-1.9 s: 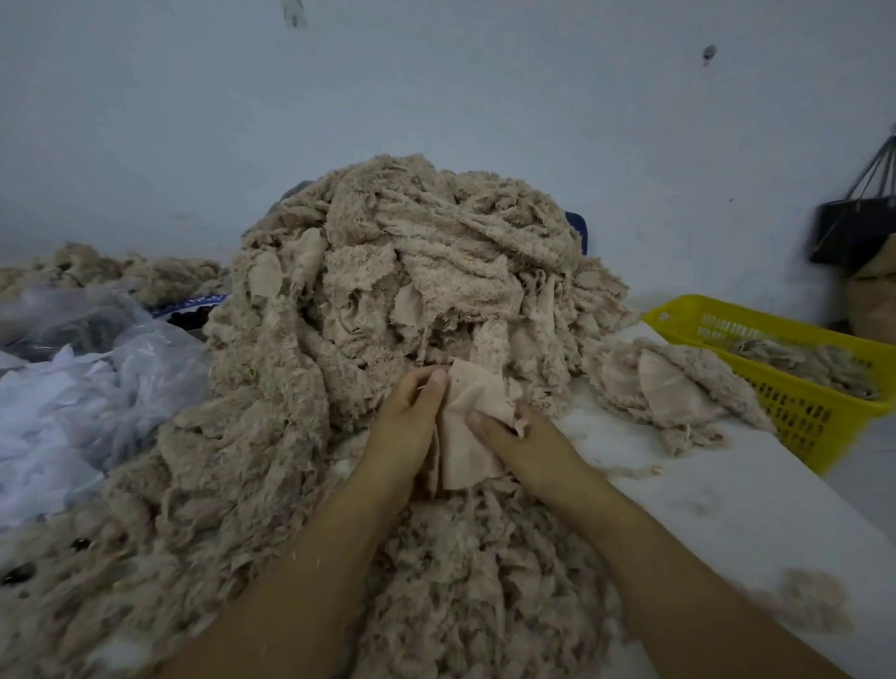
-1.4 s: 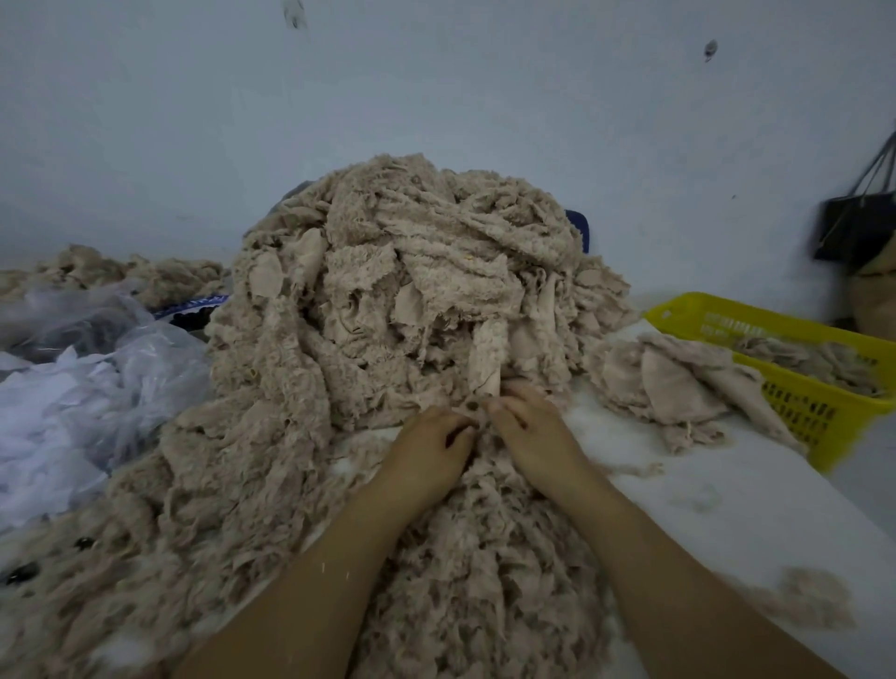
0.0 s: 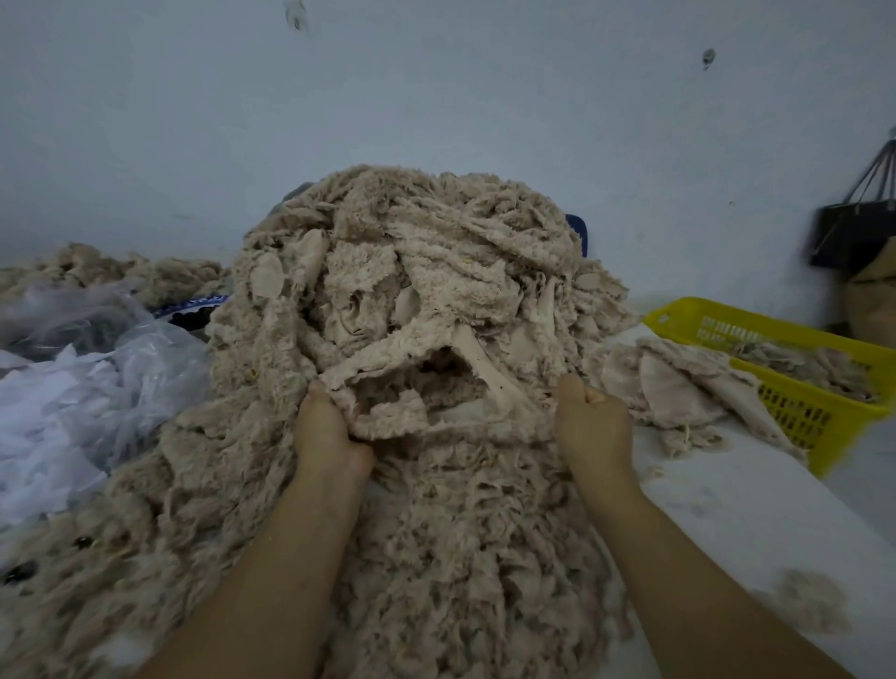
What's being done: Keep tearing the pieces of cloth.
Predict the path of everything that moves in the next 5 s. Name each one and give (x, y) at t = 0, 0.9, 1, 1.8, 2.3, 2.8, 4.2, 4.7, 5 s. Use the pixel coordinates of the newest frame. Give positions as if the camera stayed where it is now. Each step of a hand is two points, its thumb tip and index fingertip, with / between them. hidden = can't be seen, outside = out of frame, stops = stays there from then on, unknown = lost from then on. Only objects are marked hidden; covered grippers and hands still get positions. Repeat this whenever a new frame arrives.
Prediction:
beige cloth piece: (427, 357) (470, 374) (465, 371) (445, 385) (463, 376) (465, 382) (421, 371) (485, 401) (493, 440)
left hand: (323, 378)/(342, 369) (464, 392)/(478, 401) (415, 372)/(428, 399) (451, 408)/(456, 423) (496, 402)/(512, 410) (471, 370)/(493, 401) (454, 372)/(451, 393) (499, 419)/(517, 419) (475, 435)/(466, 406)
right hand: (563, 383)/(584, 421) (566, 366)/(563, 419) (586, 365)/(583, 416) (443, 413)/(437, 473) (480, 382)/(454, 407) (470, 395)/(475, 432) (422, 455)/(464, 483) (541, 364)/(511, 384) (525, 391)/(513, 396)

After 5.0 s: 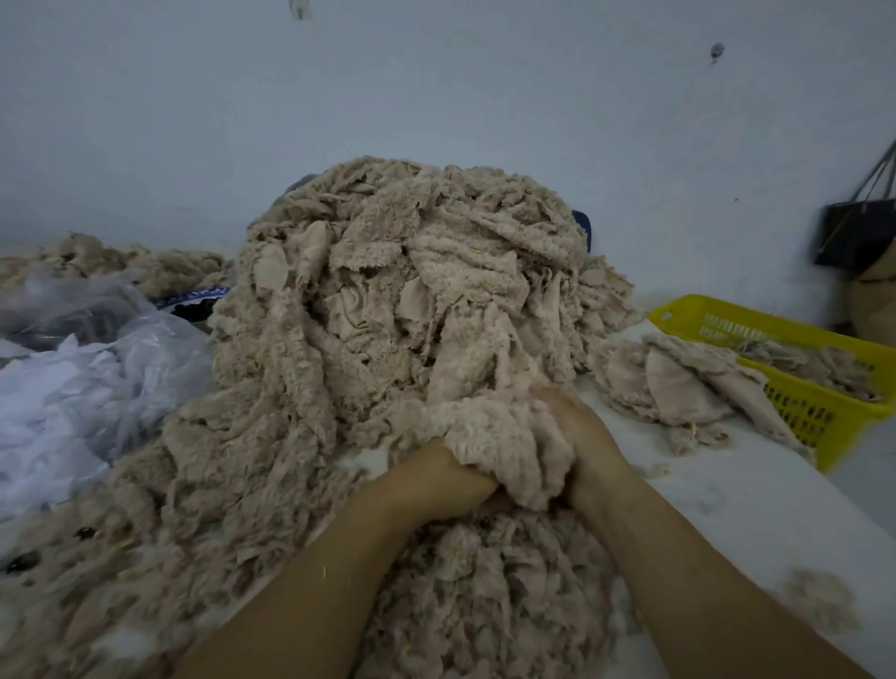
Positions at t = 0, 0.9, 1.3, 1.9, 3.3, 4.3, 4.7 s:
beige cloth piece: (497, 434) (496, 397) (488, 397) (471, 389) (461, 382) (438, 407) (450, 401)
left hand: (479, 429)/(470, 400) (353, 337)/(369, 347) (450, 376)/(426, 425) (453, 348)/(491, 366) (368, 351)/(384, 343) (435, 349)/(470, 370) (423, 349)/(468, 360)
right hand: (530, 385)/(518, 390) (563, 377)/(549, 366) (519, 383)/(514, 377) (489, 374)/(482, 381) (550, 367)/(541, 372) (463, 391)/(447, 412) (509, 373)/(519, 395)

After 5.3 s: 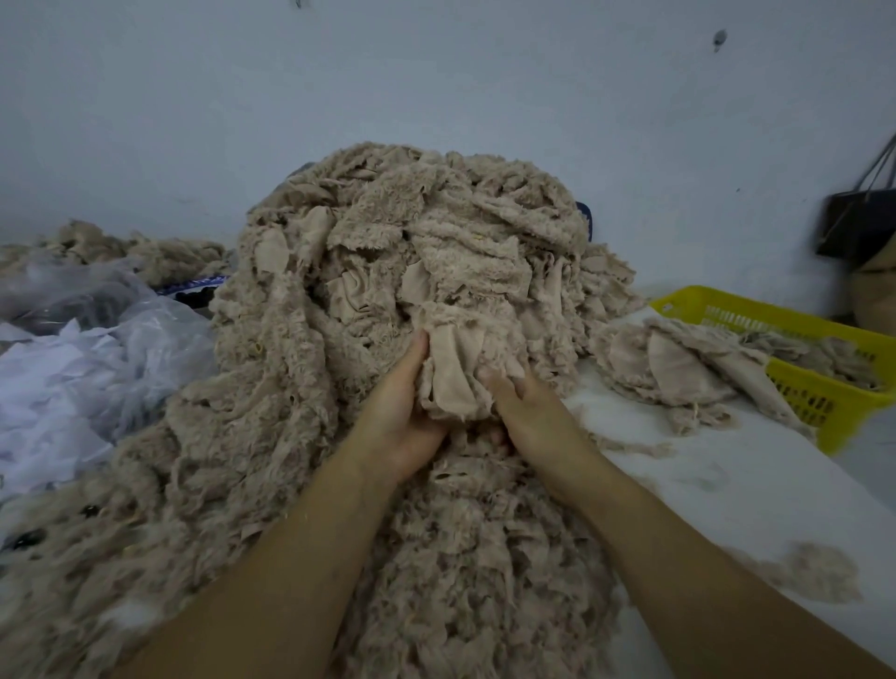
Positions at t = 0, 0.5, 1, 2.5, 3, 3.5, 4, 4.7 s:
beige cloth piece: (462, 368) (365, 358) (436, 352) (485, 376) (720, 296) (706, 346) stops
beige cloth piece: hidden hidden hidden hidden hidden (481, 374) (427, 367) (498, 396)
left hand: (425, 330)/(469, 336) (348, 342)/(368, 324) (415, 343)/(451, 323) (466, 331)/(493, 350) (505, 392)/(503, 386) (455, 404)/(454, 415) (418, 359)/(422, 377) (509, 398)/(523, 393)
right hand: (478, 361)/(471, 379) (535, 329)/(548, 379) (455, 385)/(467, 393) (464, 368)/(475, 393) (574, 324)/(551, 333) (504, 382)/(506, 397) (554, 359)/(561, 373) (514, 356)/(489, 378)

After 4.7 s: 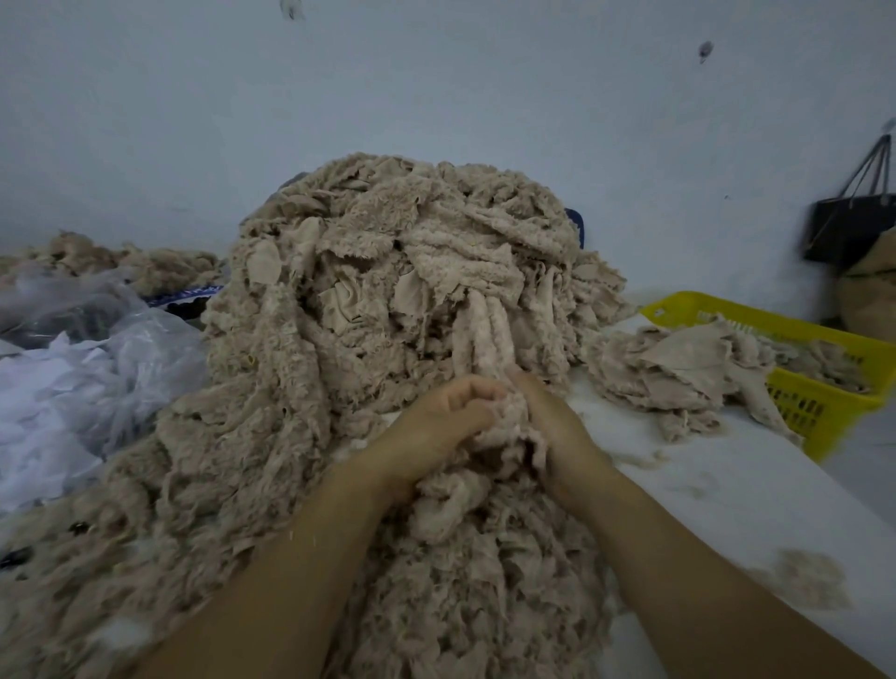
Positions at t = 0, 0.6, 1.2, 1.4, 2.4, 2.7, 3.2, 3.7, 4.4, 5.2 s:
beige cloth piece: (490, 406) (442, 400) (443, 401) (410, 380) (465, 404) (516, 409) (462, 402) (446, 384) (478, 408) (433, 400)
left hand: (501, 408)/(513, 403) (449, 367)/(469, 379) (457, 365)/(465, 385) (375, 339)/(398, 329) (464, 353)/(479, 367) (493, 391)/(502, 426) (442, 358)/(455, 360) (393, 343)/(412, 349) (450, 410)/(471, 388) (405, 351)/(417, 359)
right hand: (505, 366)/(481, 388) (424, 434)/(465, 451) (468, 391)/(469, 408) (551, 366)/(557, 394) (479, 376)/(480, 402) (561, 355)/(542, 349) (517, 341)/(474, 372) (483, 374)/(474, 394) (510, 355)/(483, 380) (465, 365)/(495, 426)

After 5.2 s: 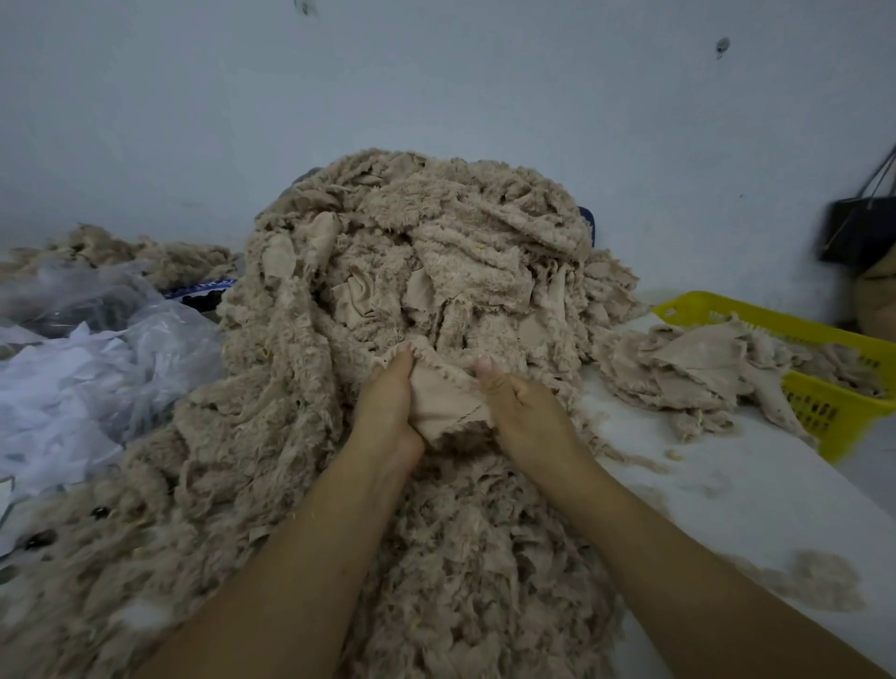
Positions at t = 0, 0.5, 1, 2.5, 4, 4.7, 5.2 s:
beige cloth piece: (445, 395) (440, 396) (478, 456) (483, 442) (472, 432) (441, 418) (457, 417)
left hand: (417, 346)/(429, 355) (431, 341)/(444, 349) (531, 441)/(542, 442) (529, 372)/(494, 418) (460, 334)/(478, 362) (398, 334)/(440, 349) (451, 347)/(474, 349)
right hand: (480, 360)/(508, 421) (491, 368)/(499, 430) (487, 414)/(476, 402) (549, 354)/(519, 351) (517, 361)/(499, 363) (488, 362)/(476, 414) (503, 347)/(460, 359)

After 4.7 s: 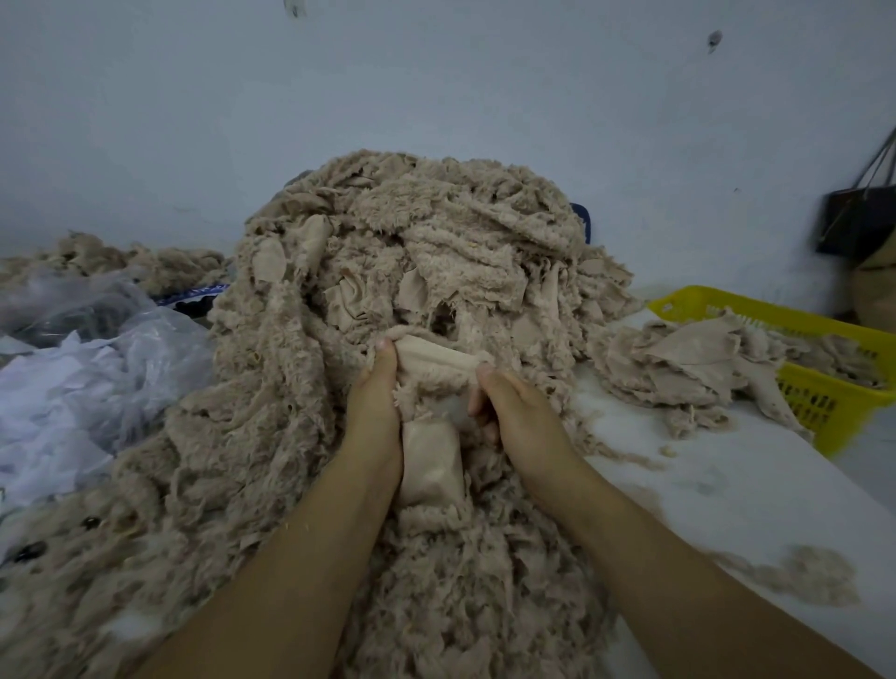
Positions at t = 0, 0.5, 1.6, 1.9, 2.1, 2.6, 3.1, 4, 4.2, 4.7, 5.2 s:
beige cloth piece: (433, 420) (449, 419) (458, 420) (463, 429) (466, 430) (481, 437) (449, 438) (453, 445) (454, 455) (452, 445) (396, 433)
left hand: (389, 337)/(431, 351) (441, 348)/(466, 350) (458, 335)/(488, 369) (498, 380)/(513, 377) (502, 372)/(521, 380) (513, 366)/(534, 374) (453, 340)/(468, 364) (475, 355)/(492, 379) (500, 380)/(505, 427) (461, 335)/(482, 396) (351, 353)/(383, 361)
right hand: (479, 362)/(468, 415) (492, 348)/(451, 360) (478, 363)/(459, 371) (489, 362)/(479, 369) (496, 359)/(496, 360) (543, 367)/(532, 360) (517, 337)/(486, 368) (513, 357)/(484, 372) (473, 363)/(451, 391) (598, 340)/(565, 340) (469, 370)/(494, 414)

